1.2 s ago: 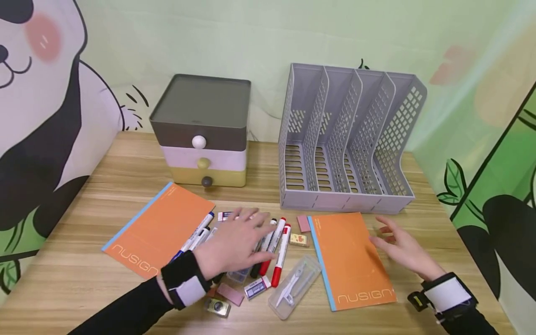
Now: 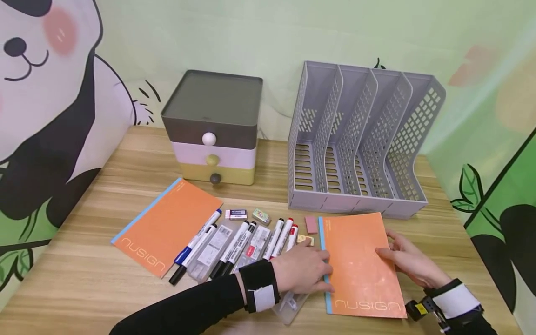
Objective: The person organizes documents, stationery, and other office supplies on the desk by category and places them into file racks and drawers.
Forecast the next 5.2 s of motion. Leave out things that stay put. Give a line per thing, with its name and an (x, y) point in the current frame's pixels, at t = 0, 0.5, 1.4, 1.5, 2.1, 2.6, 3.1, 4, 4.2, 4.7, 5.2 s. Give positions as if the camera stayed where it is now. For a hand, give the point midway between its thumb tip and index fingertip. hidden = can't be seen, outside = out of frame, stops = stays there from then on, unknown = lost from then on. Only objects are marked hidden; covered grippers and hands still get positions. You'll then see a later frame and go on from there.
orange notebook with blue spine: (361, 264) (362, 254) (335, 211) (333, 209) (317, 152) (321, 124) (341, 124) (322, 125) (311, 125) (308, 142) (307, 141)
left hand: (323, 274) (314, 224) (316, 185) (316, 184) (300, 162) (313, 142) (308, 140) (291, 176) stops
right hand: (362, 234) (372, 227) (345, 184) (345, 182) (321, 176) (308, 159) (322, 156) (310, 150) (306, 140) (302, 149) (300, 151)

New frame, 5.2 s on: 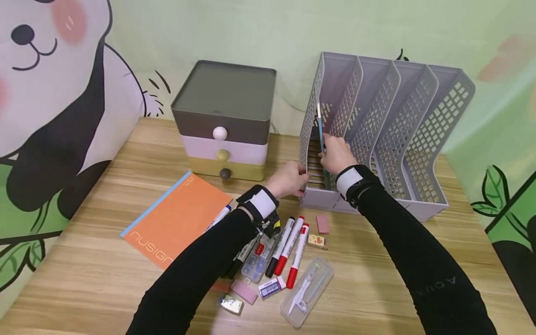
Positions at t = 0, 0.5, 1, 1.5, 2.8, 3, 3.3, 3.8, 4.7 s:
orange notebook with blue spine: (321, 137) (323, 139) (335, 136) stops
orange notebook with blue spine: (177, 221) (177, 221) (177, 221) (177, 221) (177, 218) (176, 216) (177, 211) (183, 199) (279, 166)
left hand: (304, 177) (304, 177) (269, 192) (203, 201) (169, 212) (170, 205) (176, 196) (174, 196) (254, 169)
right hand: (313, 147) (323, 150) (304, 190) (268, 207) (255, 205) (257, 203) (260, 201) (273, 194) (300, 158)

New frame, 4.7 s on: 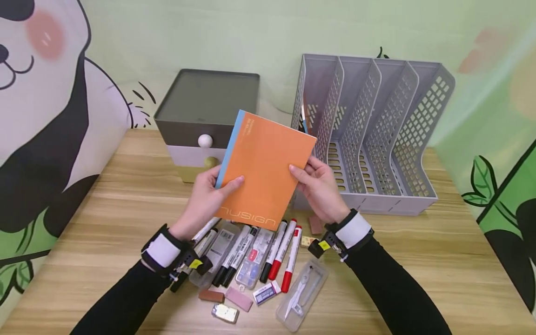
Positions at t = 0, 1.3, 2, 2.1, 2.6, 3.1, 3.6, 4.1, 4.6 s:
orange notebook with blue spine: (265, 170) (280, 140) (324, 127) (328, 129) (335, 130) (324, 121) (314, 130) (311, 142) (310, 142)
left hand: (242, 175) (272, 185) (305, 171) (309, 173) (299, 190) stops
right hand: (287, 161) (295, 138) (307, 138) (315, 135) (337, 128) (318, 119) (306, 127) (302, 139) (301, 141)

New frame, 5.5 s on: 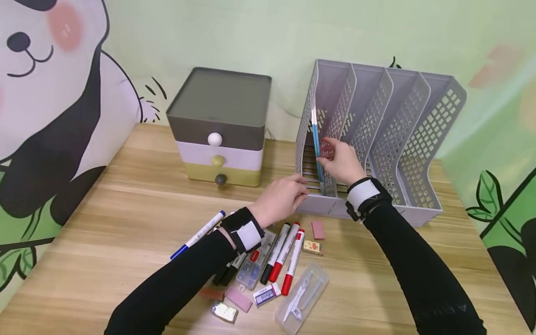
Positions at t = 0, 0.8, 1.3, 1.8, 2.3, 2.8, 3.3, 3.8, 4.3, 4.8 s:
dark gray drawer with white knob: hidden (216, 133) (216, 133) (215, 135) (211, 144) (206, 155) stops
left hand: (302, 194) (229, 159) (221, 148) (222, 149) (214, 168) (205, 187) (213, 203) (247, 230) (273, 256) (275, 260)
right hand: (314, 149) (283, 131) (252, 127) (253, 126) (253, 126) (253, 126) (257, 128) (284, 169) (299, 232) (303, 280)

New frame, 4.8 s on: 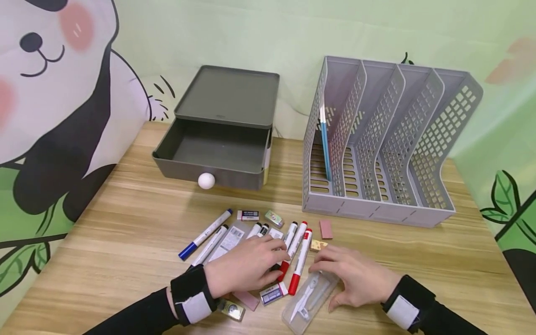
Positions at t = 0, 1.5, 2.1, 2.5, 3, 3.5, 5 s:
clear plastic compass case: (310, 299) (303, 252) (299, 238) (302, 227) (298, 221) (287, 206) (247, 147)
left hand: (282, 259) (290, 243) (285, 233) (292, 226) (290, 221) (278, 209) (247, 150)
right hand: (310, 280) (311, 235) (318, 211) (319, 205) (315, 201) (312, 176) (270, 182)

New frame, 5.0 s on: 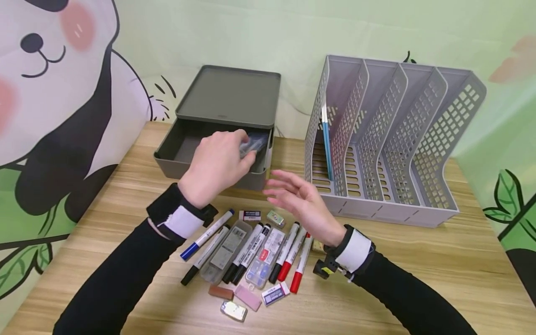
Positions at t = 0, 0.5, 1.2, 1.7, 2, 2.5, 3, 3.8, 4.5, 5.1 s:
clear plastic case with red label: (265, 258) (265, 258) (265, 258) (265, 258) (265, 258) (265, 258) (268, 256) (274, 251) (279, 250) (284, 224)
left hand: (249, 150) (257, 153) (253, 155) (257, 164) (263, 197) (265, 242) (269, 253) (269, 252) (274, 247) (280, 221)
right hand: (271, 182) (271, 183) (272, 184) (286, 203) (291, 213) (294, 224) (291, 227) (291, 225) (300, 216) (301, 203)

